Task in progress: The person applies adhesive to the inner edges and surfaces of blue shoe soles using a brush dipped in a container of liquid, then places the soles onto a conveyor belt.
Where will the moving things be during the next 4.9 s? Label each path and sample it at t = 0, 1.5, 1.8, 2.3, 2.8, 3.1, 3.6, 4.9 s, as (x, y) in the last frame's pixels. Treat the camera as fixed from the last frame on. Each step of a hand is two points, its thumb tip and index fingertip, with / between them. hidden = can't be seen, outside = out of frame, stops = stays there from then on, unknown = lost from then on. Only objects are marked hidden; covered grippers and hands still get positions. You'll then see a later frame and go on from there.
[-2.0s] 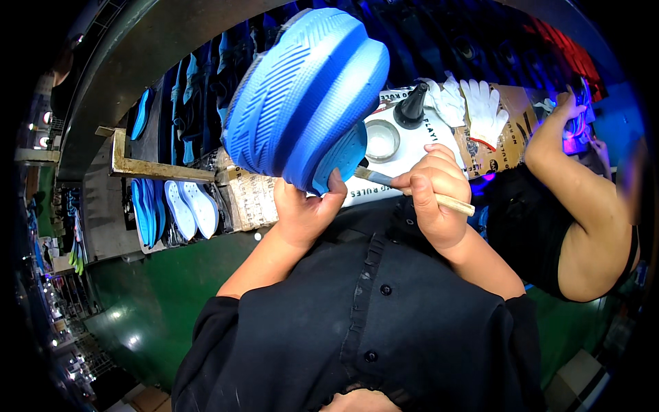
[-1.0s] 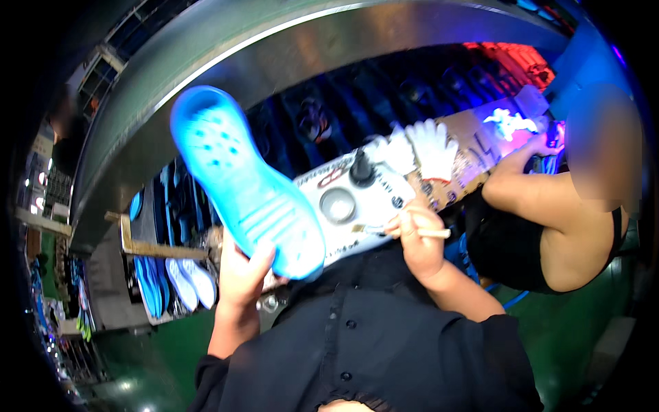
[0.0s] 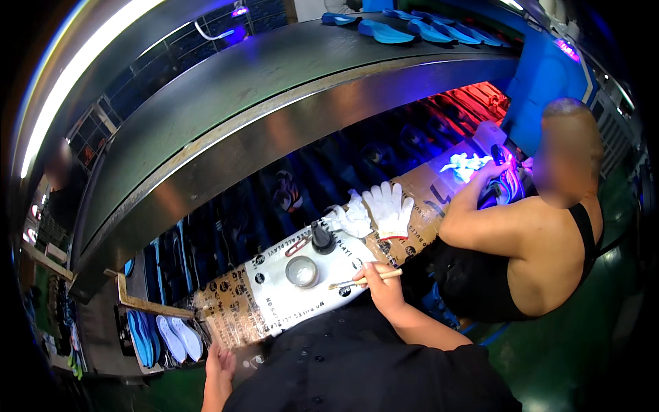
pale lavender shoe sole: (187, 338) (166, 335) (200, 363) (231, 312) (233, 307) (229, 303) (203, 287) (212, 289)
pale lavender shoe sole: (171, 339) (179, 348) (204, 359) (218, 312) stops
wooden-handled brush: (367, 279) (340, 287) (342, 286) (318, 264) (319, 261) (318, 267) (317, 277) (289, 308)
left hand: (213, 340)/(219, 344) (181, 358)/(176, 355) (211, 386)/(203, 371) (232, 335)/(221, 325) (230, 327)/(226, 321) (230, 318)/(235, 313) (245, 305)/(229, 288) (251, 311)/(234, 298)
right hand: (366, 265)/(358, 278) (339, 269)/(334, 285) (342, 266)/(335, 282) (309, 259)/(314, 264) (310, 255)/(314, 261) (311, 258)/(315, 265) (320, 260)/(312, 271) (282, 303)/(287, 306)

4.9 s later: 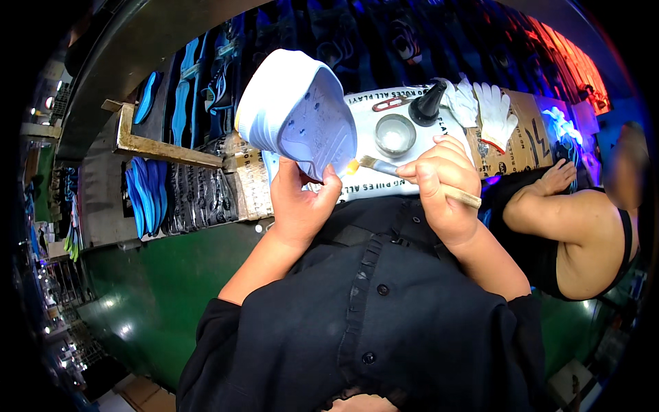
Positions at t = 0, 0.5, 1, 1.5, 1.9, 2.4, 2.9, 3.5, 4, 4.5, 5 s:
pale lavender shoe sole: (301, 115) (305, 122) (306, 133) (310, 138) (372, 119) hidden hidden hidden hidden hidden hidden
pale lavender shoe sole: (270, 165) (270, 165) (270, 165) (270, 165) (270, 165) (270, 165) (282, 172) (278, 133) (318, 107) (315, 116) (313, 126)
wooden-handled brush: (417, 179) (409, 184) (413, 181) (428, 186) (455, 176) (480, 179) (455, 169) (466, 173) (433, 185) (429, 188) (420, 193)
left hand: (331, 167)/(312, 143) (333, 170)/(319, 151) (333, 169)/(328, 147) (342, 167)/(328, 143) (346, 187)/(353, 129) unknown
right hand: (412, 169)/(409, 175) (402, 176)/(401, 182) (415, 169)/(406, 180) (421, 170)/(420, 182) (463, 157)/(449, 170) (486, 164)/(471, 174) (462, 153)/(446, 164) (483, 155)/(458, 167) (436, 165)/(422, 181) (432, 167)/(424, 183) (415, 184)/(414, 192)

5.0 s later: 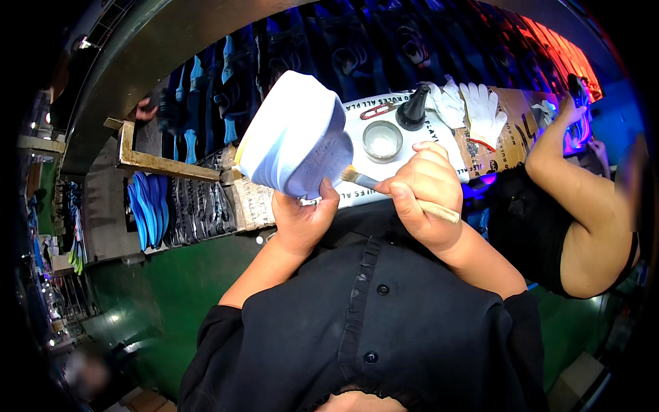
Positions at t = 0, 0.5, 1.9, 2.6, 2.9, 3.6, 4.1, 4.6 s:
pale lavender shoe sole: (297, 137) (304, 154) (314, 146) hidden hidden hidden hidden hidden
wooden-handled brush: (399, 194) (407, 189) (450, 176) (444, 172) (419, 157) (409, 135) (392, 136) (392, 136)
left hand: (327, 182)/(301, 161) (335, 181)/(322, 152) (318, 164)/(324, 161) unknown
right hand: (393, 185)/(394, 193) (403, 173)/(398, 188) (471, 157)/(446, 171) (477, 155)/(461, 162) (466, 150)/(450, 154) (434, 132)/(423, 133) (392, 108)/(390, 94) (124, 153)/(137, 131)

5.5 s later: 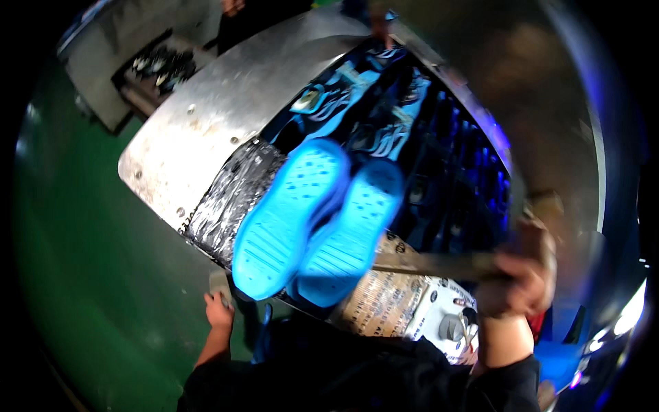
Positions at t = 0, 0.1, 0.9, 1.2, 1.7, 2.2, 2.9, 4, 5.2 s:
clear plastic adhesive bottle: (219, 288) (220, 299) (471, 399) (465, 369) (437, 333) (460, 333) (446, 332) (449, 339) (443, 337)
white bottle cap: hidden hidden (451, 383) (477, 366) (485, 346) (494, 336) (502, 352) (518, 362) (463, 362)
left hand: (229, 304)/(220, 294) (228, 313)/(219, 302) (431, 379)/(449, 344) (451, 349)/(478, 307) (422, 338)/(428, 302) (439, 339)/(455, 309) (426, 341)/(440, 306) (415, 348)/(436, 312) (406, 345)/(428, 310)
right hand: (511, 269)/(496, 261) (488, 256)/(482, 251) (467, 386)/(475, 366) (456, 366)/(468, 344) (466, 340)/(481, 327) (483, 327)/(492, 322) (482, 350)/(494, 339) (502, 366)/(515, 351) (451, 363)/(457, 353)

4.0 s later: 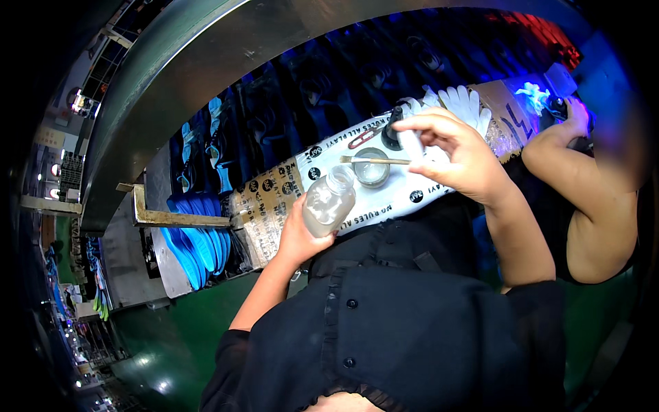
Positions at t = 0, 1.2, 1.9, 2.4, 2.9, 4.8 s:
white bottle cap: (411, 145) (447, 186) (451, 191) stops
left hand: (335, 232)/(309, 190) (326, 236)/(308, 195) stops
right hand: (415, 169)/(403, 131) (444, 197)/(444, 178) (447, 202)/(448, 184) stops

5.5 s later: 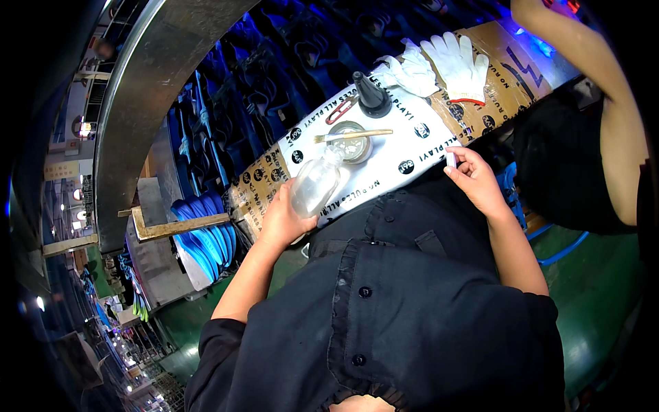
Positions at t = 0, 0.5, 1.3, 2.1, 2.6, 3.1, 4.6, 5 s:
clear plastic adhesive bottle: (316, 182) (316, 181) (291, 171) (306, 175) (309, 179) (306, 180) (280, 186) (253, 225)
white bottle cap: (450, 160) (452, 161) (388, 143) (261, 179) (260, 188) (261, 185) (275, 176) (243, 225)
left hand: (313, 217)/(293, 178) (318, 215)/(293, 176) (320, 189)/(282, 172) (324, 197)/(287, 168) (324, 197)/(290, 165) (323, 199)/(286, 168) (301, 197)/(253, 162) (261, 226)/(239, 213)
right hand: (448, 171)/(447, 152) (449, 172)/(449, 152) (387, 163)/(379, 131) (282, 183)/(249, 176) (277, 184)/(249, 189) (275, 193)/(259, 176) (266, 181)/(243, 164) (334, 146)/(306, 144)

